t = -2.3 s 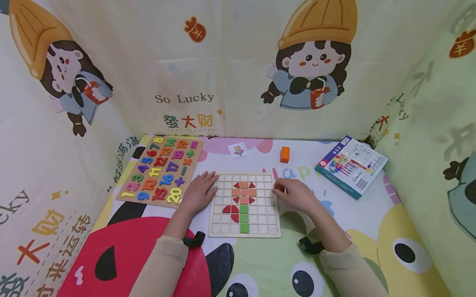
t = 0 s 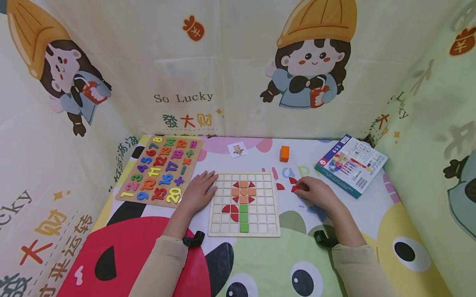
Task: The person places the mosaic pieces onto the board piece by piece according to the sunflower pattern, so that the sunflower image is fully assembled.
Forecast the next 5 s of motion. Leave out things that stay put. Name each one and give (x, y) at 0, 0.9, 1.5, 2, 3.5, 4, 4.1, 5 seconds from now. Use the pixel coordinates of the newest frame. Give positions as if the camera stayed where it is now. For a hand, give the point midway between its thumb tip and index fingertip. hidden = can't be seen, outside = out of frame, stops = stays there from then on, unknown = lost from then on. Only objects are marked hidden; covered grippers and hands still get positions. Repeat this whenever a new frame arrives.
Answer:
red quarter-circle mosaic piece: (295, 189) (269, 197) (254, 211) (252, 216) stops
right hand: (296, 192) (271, 201) (254, 216) (252, 220) (258, 206) (278, 188) stops

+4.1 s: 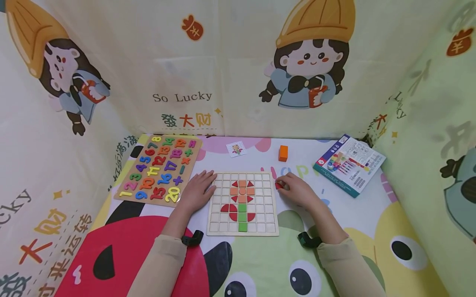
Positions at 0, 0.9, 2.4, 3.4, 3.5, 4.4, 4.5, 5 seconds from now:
red quarter-circle mosaic piece: (279, 186) (279, 187) (252, 201) (251, 208) stops
right hand: (277, 188) (279, 189) (253, 205) (251, 211) (251, 210) (281, 185) (285, 183) (292, 182)

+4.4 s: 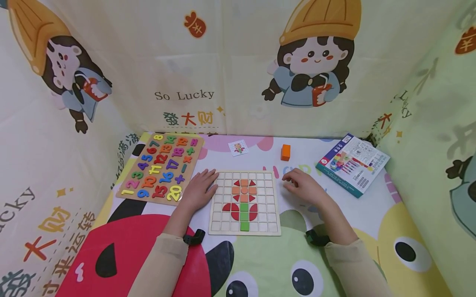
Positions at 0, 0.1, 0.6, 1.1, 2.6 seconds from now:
red quarter-circle mosaic piece: (294, 180) (294, 180) (294, 179) (294, 179) (269, 198)
right hand: (283, 185) (288, 183) (294, 182) (293, 182) (268, 201)

